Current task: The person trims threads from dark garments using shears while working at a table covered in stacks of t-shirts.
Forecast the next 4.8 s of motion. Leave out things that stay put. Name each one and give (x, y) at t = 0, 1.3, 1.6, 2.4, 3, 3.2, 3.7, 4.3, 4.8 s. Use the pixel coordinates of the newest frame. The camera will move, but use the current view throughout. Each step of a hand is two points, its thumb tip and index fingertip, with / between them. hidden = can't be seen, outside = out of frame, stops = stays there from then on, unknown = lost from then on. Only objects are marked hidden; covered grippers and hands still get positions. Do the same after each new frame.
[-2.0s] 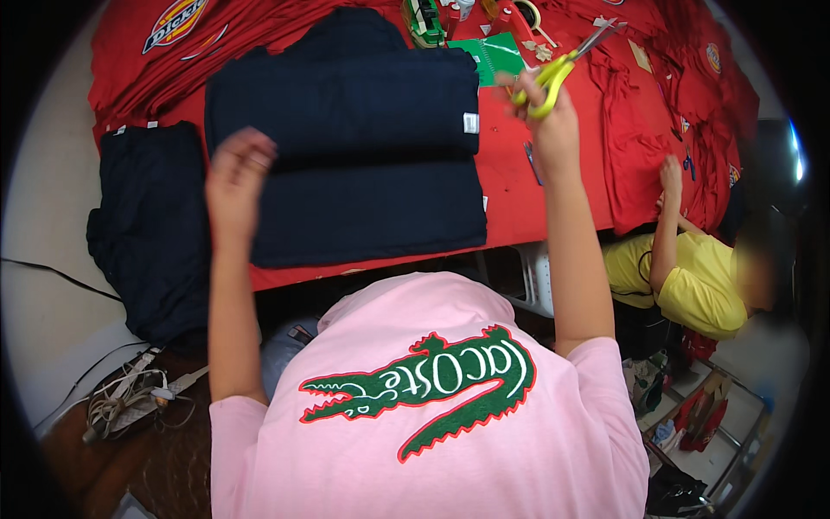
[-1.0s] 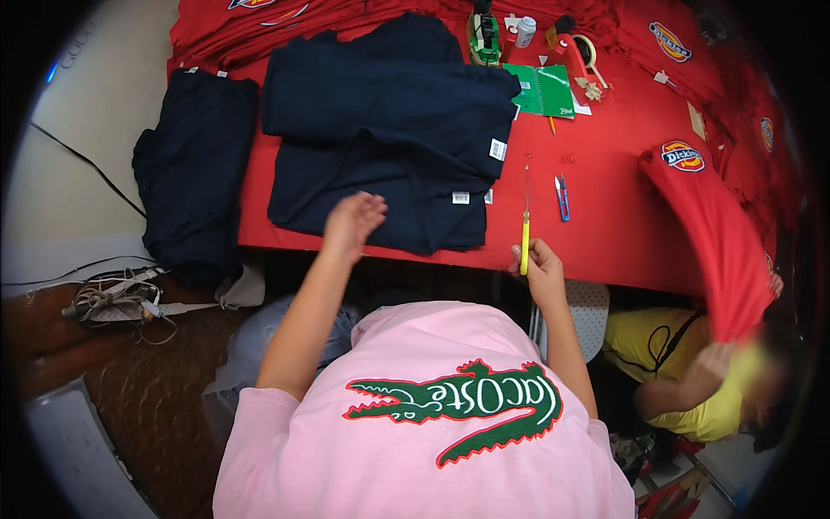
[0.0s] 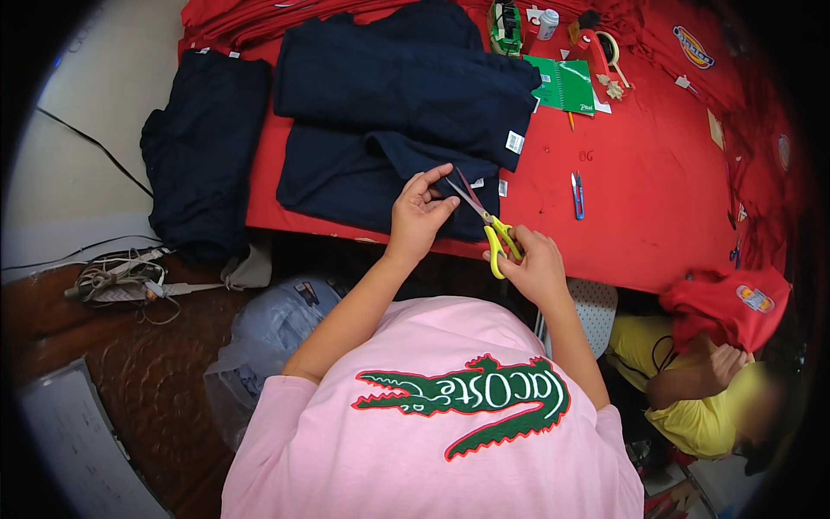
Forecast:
yellow-handled shears: (489, 222) (482, 217) (477, 219) (467, 213) (459, 212) (457, 211) (445, 210) (444, 174) (435, 195)
navy garment with white label: (385, 182) (387, 182) (383, 181) (378, 178) (375, 177) (374, 177) (367, 176) stops
left hand: (457, 202)/(449, 165) (459, 206)/(441, 155) (447, 195)/(427, 152) (440, 194)/(417, 149) (428, 195)/(406, 154) (428, 202)/(406, 159) (414, 200)/(387, 158) (411, 202)/(374, 164) (364, 197)/(337, 181)
right hand: (489, 259)/(514, 250) (490, 250)/(503, 247) (483, 252)/(500, 249) (474, 246)/(489, 240) (467, 244)/(484, 239) (468, 240)/(483, 237) (455, 240)/(472, 233) (434, 206)/(446, 209) (434, 229)/(440, 224)

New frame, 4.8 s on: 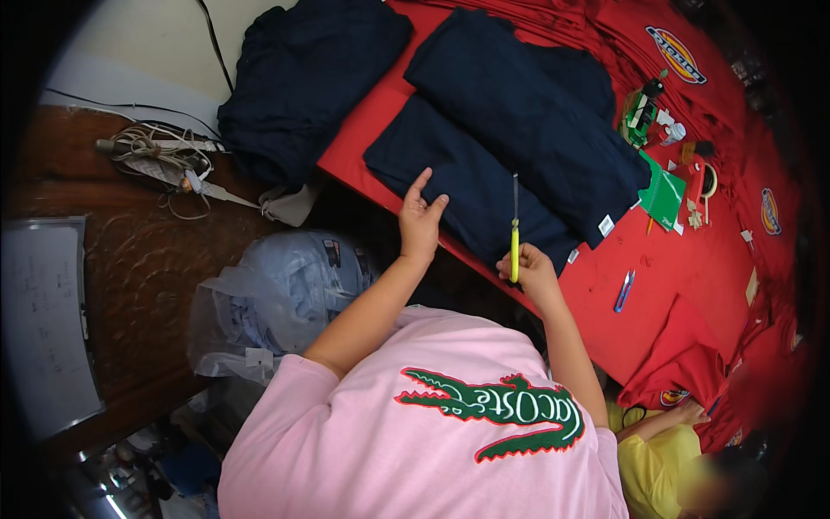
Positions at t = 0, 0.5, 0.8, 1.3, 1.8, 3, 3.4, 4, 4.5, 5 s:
yellow-handled shears: (515, 231) (477, 213) (468, 209) (461, 202) (447, 188) (436, 169) (440, 176) (459, 178) (578, 268) (559, 256)
navy garment with white label: (464, 188) (466, 182) (466, 180) (464, 177) (463, 176) (470, 172) (470, 172) (471, 181) (474, 195) (465, 199)
left hand: (451, 199)/(432, 170) (441, 187)/(430, 154) (433, 188)/(422, 154) (431, 185)/(411, 143) (424, 178)/(401, 134) (413, 157)/(387, 111) (417, 168)/(386, 117) (409, 171)/(379, 127) (374, 151)/(382, 136) (350, 191)/(352, 190)
right hand: (499, 260)/(506, 258) (479, 244)/(504, 238) (471, 239)/(496, 232) (463, 231)/(484, 230) (452, 216)/(477, 215) (438, 196)/(462, 195) (441, 204)/(464, 203) (455, 204)/(478, 205) (561, 271)/(560, 281) (538, 267)/(544, 273)

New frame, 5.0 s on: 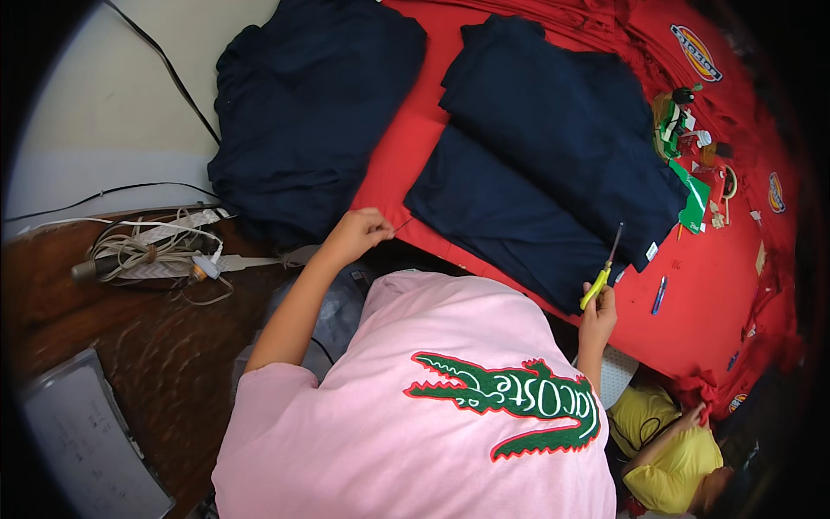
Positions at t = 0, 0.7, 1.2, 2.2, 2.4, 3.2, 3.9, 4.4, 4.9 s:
yellow-handled shears: (604, 272) (607, 300) (600, 317) (624, 342) (629, 325) (631, 296) (616, 296) (610, 298) (602, 302)
navy garment with white label: (508, 223) (517, 230) (509, 236) (577, 161) (574, 156) (567, 149) stops
navy garment with white label: hidden hidden hidden (536, 241) (536, 241) (549, 228) (530, 238) (558, 255) (559, 258)
left hand: (388, 236)/(389, 234) (430, 193)/(417, 180) (400, 183)/(377, 194) (542, 270)/(560, 266) (586, 244)/(608, 229) (554, 274)/(557, 270) (529, 259)/(527, 257) (592, 278)/(601, 246) (593, 281)/(600, 232)
right hand: (587, 286)/(592, 290) (589, 303)/(598, 303) (580, 328)/(588, 330) (618, 343)/(606, 341) (617, 330)/(609, 328) (617, 312)/(617, 310) (607, 320)/(610, 313) (605, 326)/(611, 319) (597, 330)/(608, 322)

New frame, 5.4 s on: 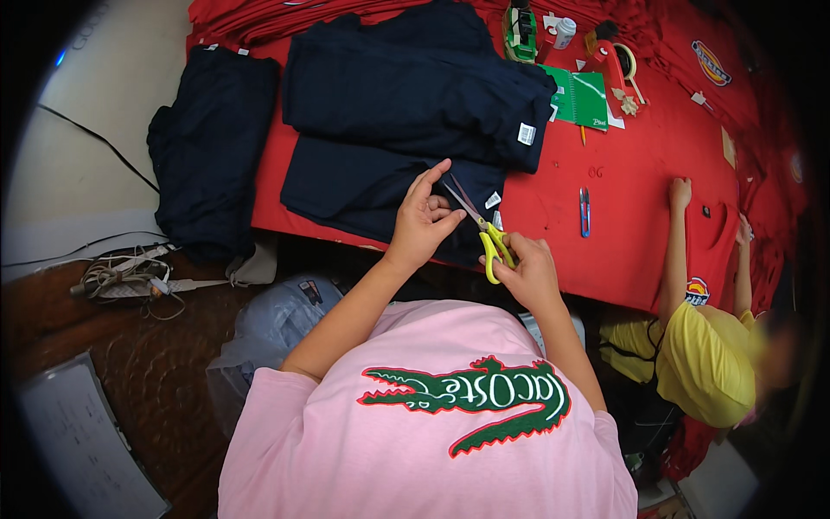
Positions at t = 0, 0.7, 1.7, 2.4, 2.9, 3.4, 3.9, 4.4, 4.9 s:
yellow-handled shears: (485, 230) (483, 226) (477, 223) (513, 219) (435, 191) (357, 198) (343, 188) (353, 191) (349, 183)
navy garment with white label: (390, 197) (387, 196) (380, 199) (391, 197) (385, 190) (362, 183) (348, 178) (356, 180) (345, 183)
left hand: (460, 215)/(447, 161) (455, 208)/(438, 159) (443, 209)/(419, 168) (314, 210)/(309, 196) (315, 207)/(308, 195) (323, 194)/(302, 169) (316, 187)/(283, 154) (316, 180)/(289, 152) (323, 186)/(289, 150)
right hand: (489, 262)/(503, 252) (488, 256)/(500, 249) (483, 254)/(492, 249) (515, 243)/(516, 241) (439, 220)/(448, 218) (371, 220)/(382, 205) (354, 214)/(368, 197) (363, 216)/(376, 205) (359, 207)/(373, 195)

